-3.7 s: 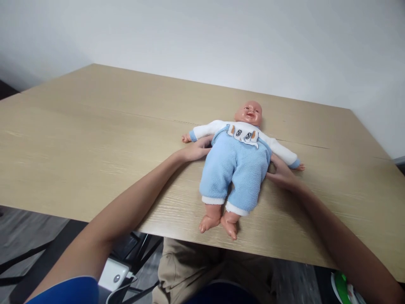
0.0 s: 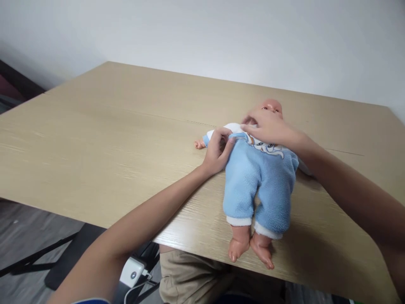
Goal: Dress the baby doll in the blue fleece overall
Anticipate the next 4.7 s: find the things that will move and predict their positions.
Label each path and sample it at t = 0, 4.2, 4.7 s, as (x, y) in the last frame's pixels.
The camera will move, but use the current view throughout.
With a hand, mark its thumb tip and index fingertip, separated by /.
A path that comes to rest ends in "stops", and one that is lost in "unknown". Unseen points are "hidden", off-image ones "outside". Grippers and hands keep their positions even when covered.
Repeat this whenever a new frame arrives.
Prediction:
right hand: (241, 130)/(243, 128) (260, 133)/(268, 133) (259, 131)/(267, 131)

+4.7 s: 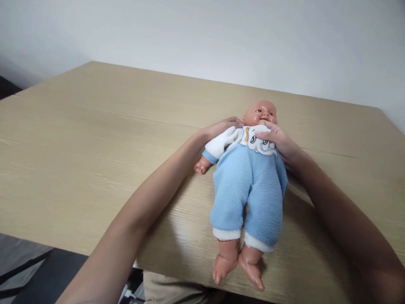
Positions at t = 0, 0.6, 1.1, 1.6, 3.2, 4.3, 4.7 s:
baby doll in white top: (254, 164) (254, 165) (254, 164) (252, 165) (249, 167) (245, 166) (245, 167)
blue fleece overall: (252, 183) (252, 182) (252, 182) (250, 181) (244, 184) stops
right hand: (251, 134)/(260, 133) (249, 144)/(259, 143) (250, 144)/(264, 142) (302, 181)/(308, 163) (284, 153)/(274, 146) unknown

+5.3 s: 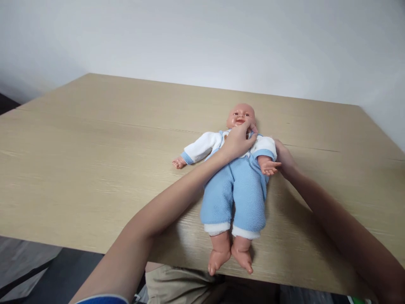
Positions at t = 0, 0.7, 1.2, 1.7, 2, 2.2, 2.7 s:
left hand: (254, 134)/(256, 134) (257, 139)/(258, 137) (258, 135)/(251, 133) (273, 156)/(263, 157) (271, 156)/(263, 154) (270, 149)/(269, 144) (270, 162)/(279, 146)
right hand: (267, 135)/(259, 140) (285, 163)/(290, 157) (290, 163)/(293, 155) (267, 159)/(269, 165) (266, 165)/(273, 160) (284, 170)/(291, 156) (288, 171)/(296, 159)

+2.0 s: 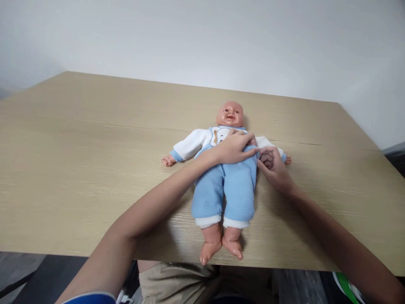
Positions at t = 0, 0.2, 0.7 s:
left hand: (259, 151)/(252, 149) (258, 144)/(257, 140) (259, 157)/(267, 141)
right hand: (255, 159)/(261, 155) (272, 164)/(278, 151) (275, 165)/(282, 153)

